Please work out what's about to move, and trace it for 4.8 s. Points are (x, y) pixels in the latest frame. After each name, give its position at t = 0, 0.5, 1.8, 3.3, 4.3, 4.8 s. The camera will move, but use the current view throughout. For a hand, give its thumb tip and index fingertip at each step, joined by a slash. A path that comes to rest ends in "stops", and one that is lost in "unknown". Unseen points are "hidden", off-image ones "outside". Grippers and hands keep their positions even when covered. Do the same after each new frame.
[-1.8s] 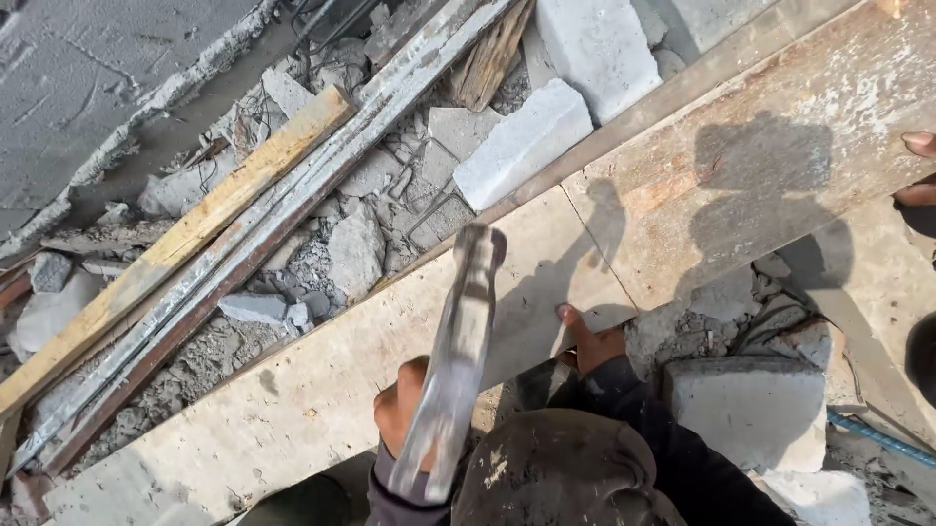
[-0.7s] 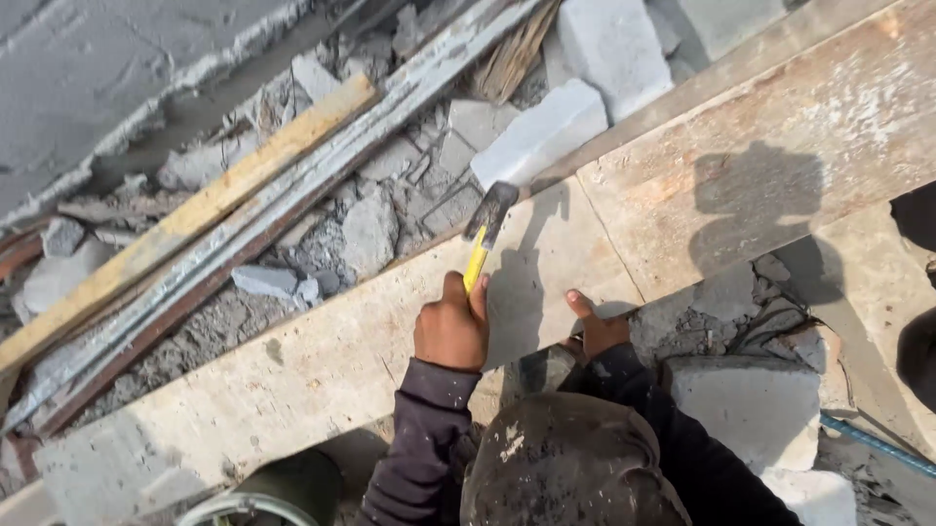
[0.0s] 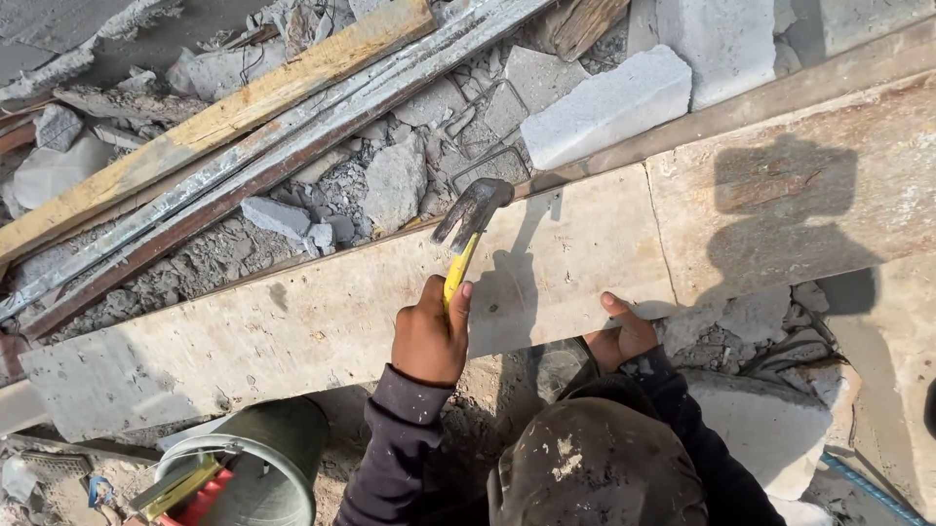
claw hammer with yellow handle: (459, 263) (457, 267) (452, 268) (381, 222) (344, 190) (345, 192)
long joined wooden formwork board: (655, 234) (652, 241) (640, 254) (596, 240) (559, 264) (553, 260)
left hand: (466, 288)/(456, 299) (463, 288)/(452, 296) (455, 289)/(443, 299) (405, 255)/(371, 259) (372, 235)/(335, 226) (363, 227)/(331, 226)
right hand: (613, 296)/(590, 291) (609, 307)/(578, 292) (571, 158)/(591, 161) (575, 304)/(547, 300) (480, 186)/(520, 202) (479, 178)/(522, 201)

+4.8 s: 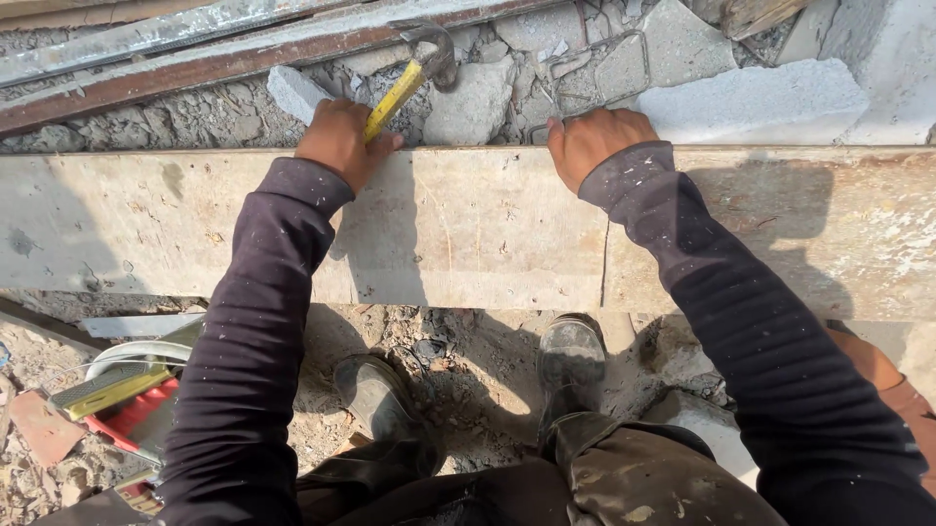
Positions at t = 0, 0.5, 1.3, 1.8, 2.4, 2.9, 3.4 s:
claw hammer with yellow handle: (390, 102) (478, 245) (463, 234) (470, 256) (468, 224) (446, 247) (457, 238)
long joined wooden formwork board: (604, 234) (606, 226) (604, 218) (597, 214) (594, 207) (598, 221) (604, 202)
left hand: (403, 149)/(365, 138) (489, 271)/(475, 277) (482, 250)/(466, 242) (486, 258)/(483, 250) (485, 238)/(467, 250) (461, 267)/(451, 287) (472, 255)/(457, 276)
right hand: (551, 125)/(588, 162) (559, 125)/(586, 156) (555, 129)/(578, 146) (545, 118)/(569, 139) (554, 124)/(567, 132) (548, 111)/(561, 99) (678, 284)/(659, 267)

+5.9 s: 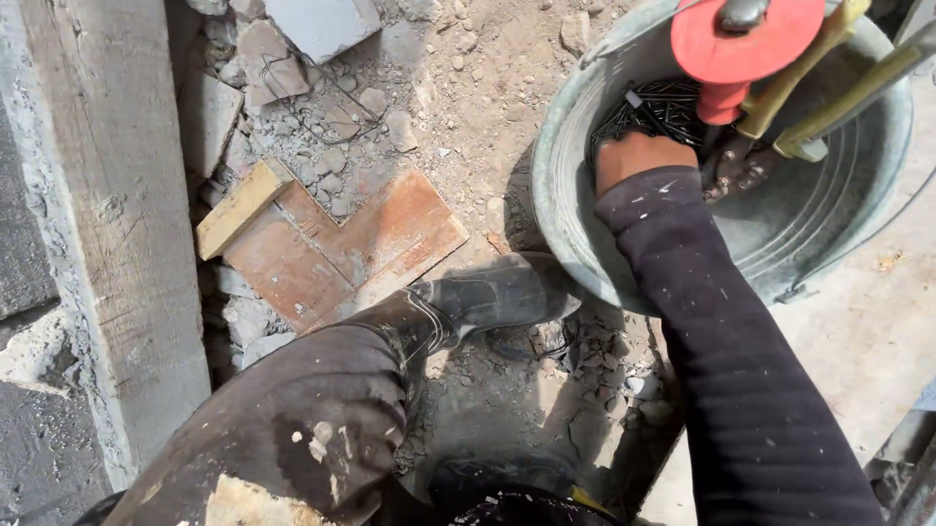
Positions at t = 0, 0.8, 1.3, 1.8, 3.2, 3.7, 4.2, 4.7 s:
small bunch of nails: hidden (608, 78) outside outside outside hidden hidden hidden
right hand: (616, 164)/(617, 161) (586, 121)/(593, 115) outside outside outside outside outside outside

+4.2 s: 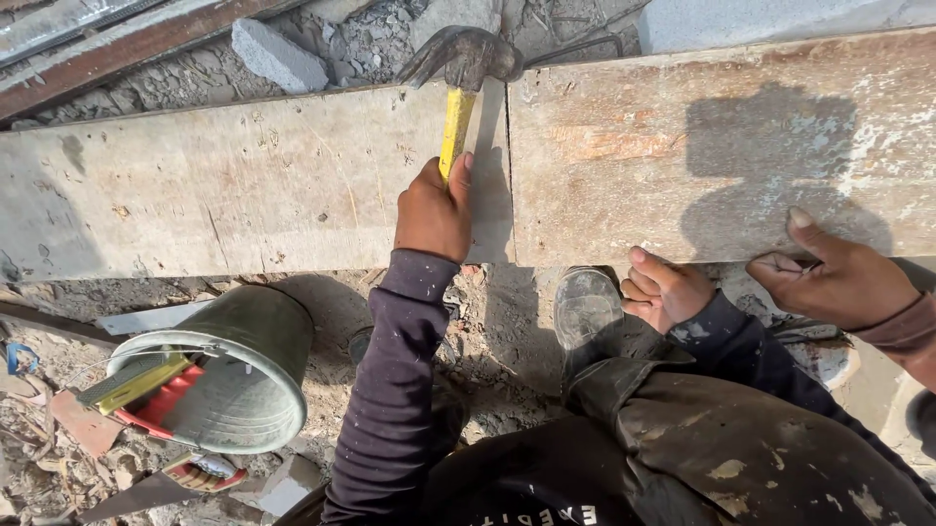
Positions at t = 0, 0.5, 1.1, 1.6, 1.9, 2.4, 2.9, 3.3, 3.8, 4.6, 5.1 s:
claw hammer with yellow handle: (455, 134) (454, 133) (446, 132) (442, 133) (446, 133) (442, 135) (435, 136) (430, 185) (457, 188) (459, 182) (461, 222)
small bunch of nails: hidden hidden hidden hidden (574, 55) (528, 58) (528, 83) (524, 91) (528, 86) (531, 65) (530, 77)
left hand: (467, 159)/(454, 183) (467, 157)/(452, 188) (460, 157)/(440, 186) (456, 157)/(438, 187) (459, 157)/(442, 188) (453, 158)/(445, 185) (447, 163)/(441, 189) (447, 203)/(440, 221) (466, 206)/(447, 220) (470, 202)/(450, 210) (469, 214)/(453, 219)
right hand: (638, 252)/(660, 282) (636, 245)/(657, 275) (623, 271)/(621, 279) (589, 86)/(572, 49) (563, 60)/(570, 54) (515, 72)/(515, 51) (512, 88)/(517, 78) (508, 96)/(512, 86) (515, 91)/(517, 75) (512, 90)/(530, 64) (548, 38)/(554, 28)

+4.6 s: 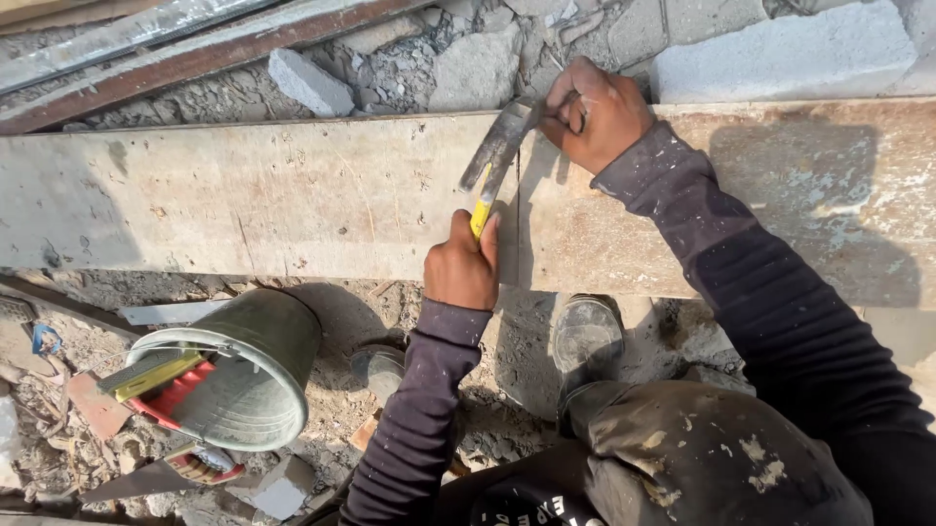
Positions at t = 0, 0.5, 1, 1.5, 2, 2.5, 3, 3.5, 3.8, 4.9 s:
claw hammer with yellow handle: (481, 209) (479, 247) (443, 192) (475, 213) (465, 218) (490, 206) (476, 204) (476, 221) (489, 202) (467, 255)
long joined wooden formwork board: (518, 200) (518, 200) (518, 200) (518, 200) (518, 200) (504, 208) (518, 210) (519, 208) (518, 207) (532, 220)
small bunch of nails: (563, 114) (561, 124) (558, 133) (554, 126) (554, 132) hidden hidden hidden hidden hidden
left hand: (489, 229)/(469, 233) (487, 241)/(471, 243) (455, 218)/(444, 235) (481, 237)/(465, 239) (479, 234)/(464, 247) (493, 229)/(470, 245) (484, 225)/(462, 240) (484, 241)/(466, 258) (494, 228)/(475, 240) (467, 265)/(449, 276)
right hand: (543, 133)/(563, 112) (583, 91)/(590, 83) (549, 133)/(550, 128) (546, 132)/(552, 128) (545, 134)/(546, 129) (560, 103)/(585, 97) (580, 96)/(607, 121) (574, 90)/(604, 119) (569, 89)/(599, 121) (576, 109)/(601, 129)

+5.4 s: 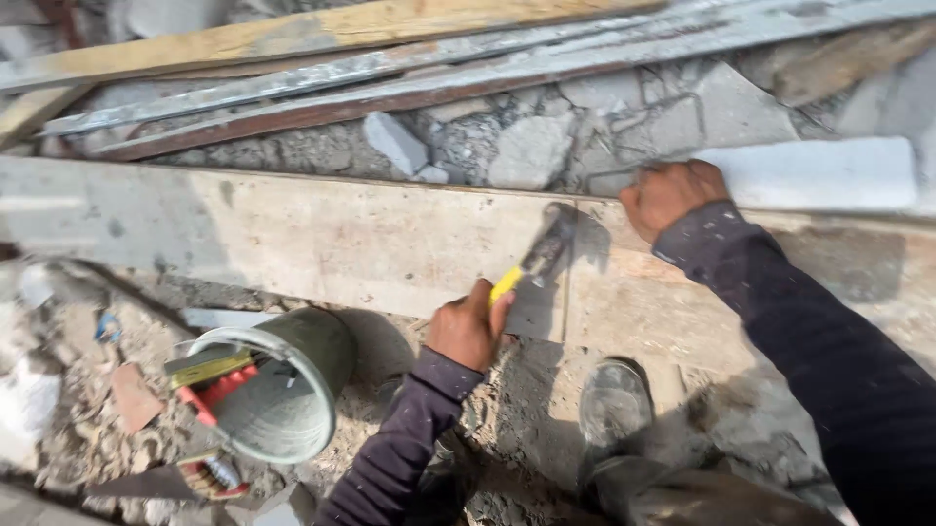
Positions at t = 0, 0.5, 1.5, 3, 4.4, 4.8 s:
claw hammer with yellow handle: (510, 281) (530, 310) (518, 299) (553, 306) (554, 337) (553, 320)
long joined wooden formwork board: (569, 272) (590, 317) (591, 287) (592, 279) stops
left hand: (511, 297)/(495, 301) (530, 330)/(514, 308) (539, 310)/(523, 283) (571, 342)/(551, 342) (556, 365)/(551, 338) (562, 345)/(546, 331)
right hand: (635, 190)/(661, 208) (696, 224)/(692, 216) (652, 205)/(680, 215) (652, 203)/(664, 210) (648, 188)/(668, 197) (643, 191)/(659, 198)

